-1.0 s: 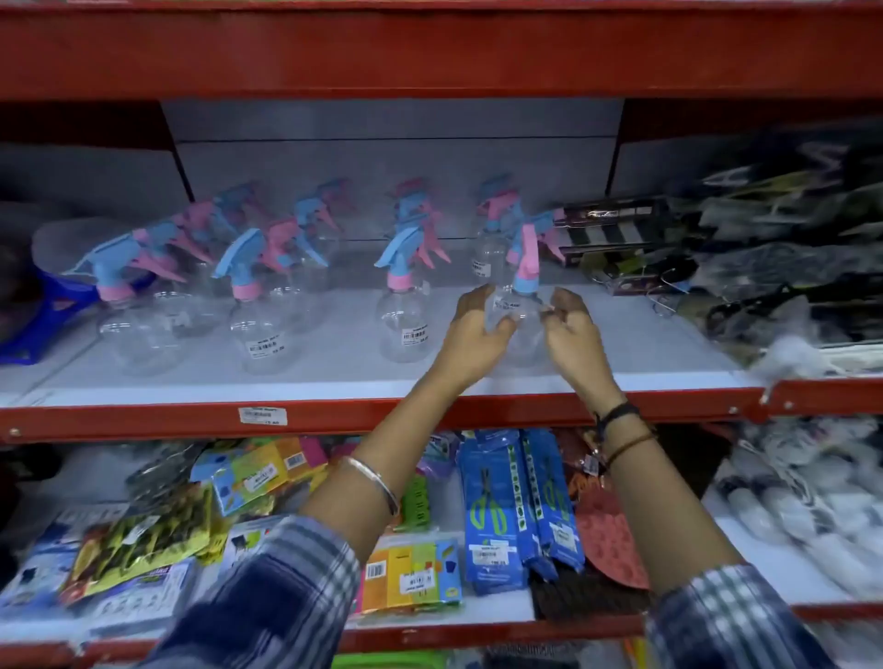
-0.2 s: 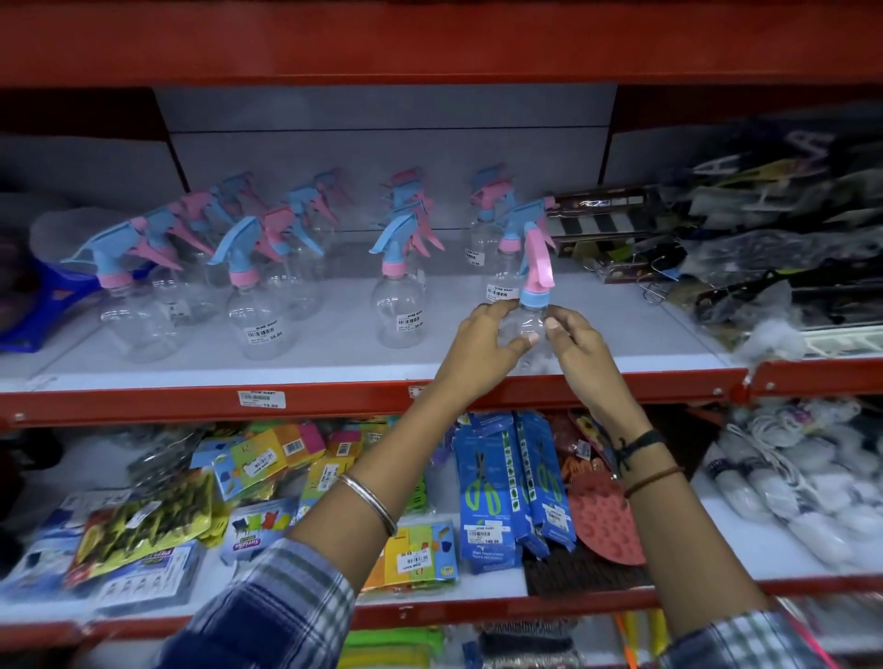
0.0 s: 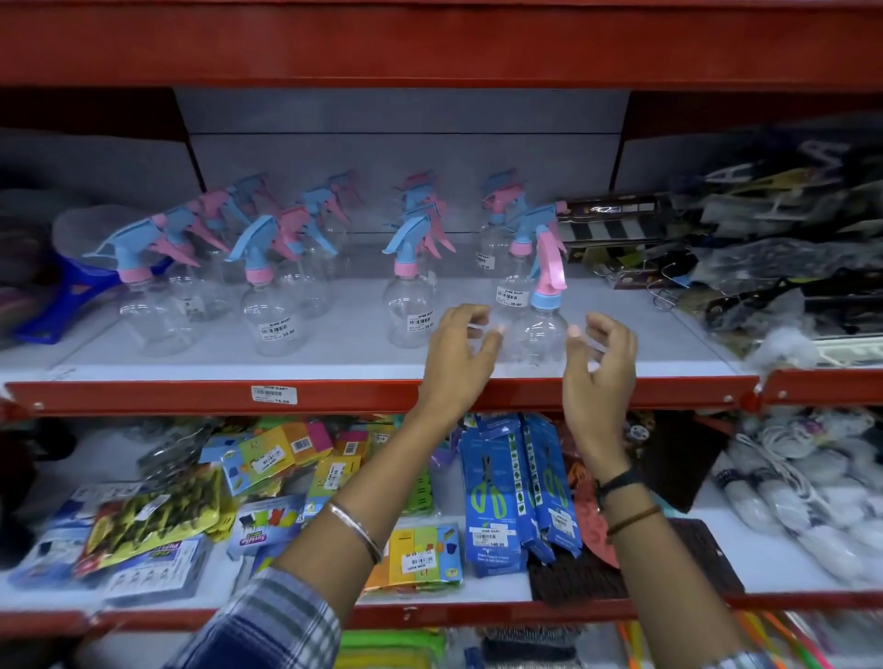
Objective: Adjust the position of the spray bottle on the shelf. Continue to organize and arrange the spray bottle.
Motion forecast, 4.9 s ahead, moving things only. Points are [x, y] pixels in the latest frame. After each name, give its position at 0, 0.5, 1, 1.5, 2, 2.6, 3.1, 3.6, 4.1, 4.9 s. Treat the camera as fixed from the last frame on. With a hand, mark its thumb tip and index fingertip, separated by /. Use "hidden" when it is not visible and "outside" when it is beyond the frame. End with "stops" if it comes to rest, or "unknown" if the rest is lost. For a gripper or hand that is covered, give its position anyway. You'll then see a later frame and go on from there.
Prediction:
clear spray bottle with blue head and pink trigger: [408, 290] [410, 289] [406, 304] [399, 322] stops
clear spray bottle with blue head and pink trigger: [266, 297] [266, 297] [266, 297] [266, 297] [262, 296] [258, 319] stops
clear spray bottle with blue head and pink trigger: [146, 295] [146, 295] [146, 295] [146, 295] [146, 295] [146, 295] [146, 295] [147, 297] [120, 322] [96, 323]
left hand: [501, 323]/[490, 310] [399, 294]/[385, 275] [398, 319]/[383, 291] [359, 333]/[352, 312] [253, 302]/[238, 282] [242, 336]/[240, 306] [95, 303]/[93, 293] [135, 310]/[128, 288] [99, 342]/[103, 314] outside/[69, 309]
right hand: [574, 329]/[583, 316] [425, 295]/[434, 287] [420, 311]/[427, 303] [417, 331]/[432, 317] [267, 297]/[286, 294] [261, 318]/[284, 315] [164, 323]/[176, 317] [133, 305]/[160, 295] [114, 335]/[136, 320] [93, 312]/[115, 335]

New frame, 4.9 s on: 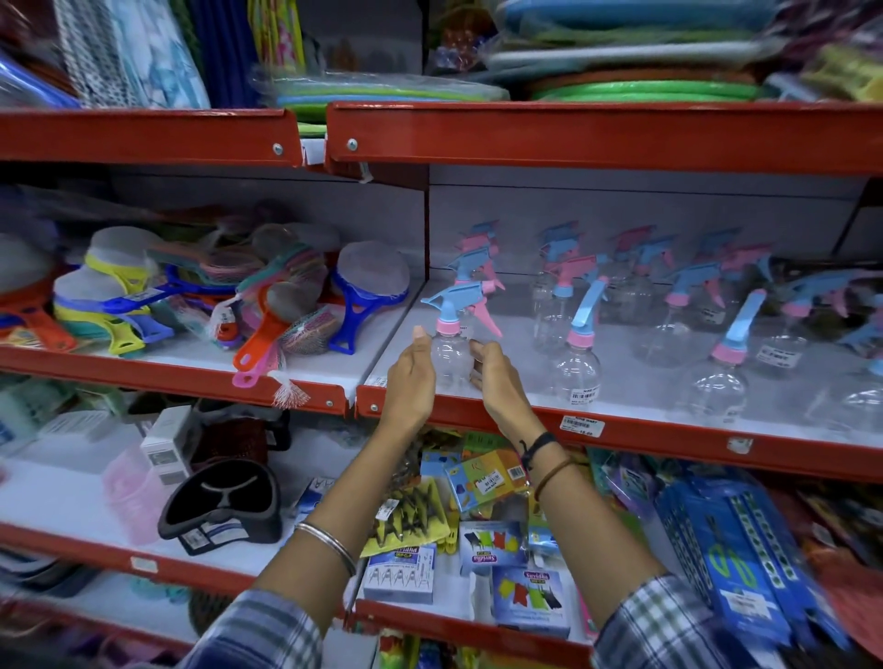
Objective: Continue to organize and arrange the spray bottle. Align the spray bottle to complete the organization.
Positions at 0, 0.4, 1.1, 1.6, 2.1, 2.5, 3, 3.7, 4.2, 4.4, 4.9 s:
left hand: [419, 326]/[436, 332] [449, 348]/[460, 336] [561, 345]/[565, 349] [561, 335]/[561, 343] [686, 393]/[688, 380] [735, 381]/[712, 370] [732, 351]/[701, 358] [879, 401]/[870, 394] outside/[864, 377] outside/[860, 374] outside/[872, 372]
right hand: [483, 338]/[458, 357] [541, 347]/[510, 347] [631, 340]/[590, 379] [630, 351]/[611, 406] [826, 366]/[766, 361] [822, 345]/[730, 364] [830, 368]/[754, 398] outside outside outside outside

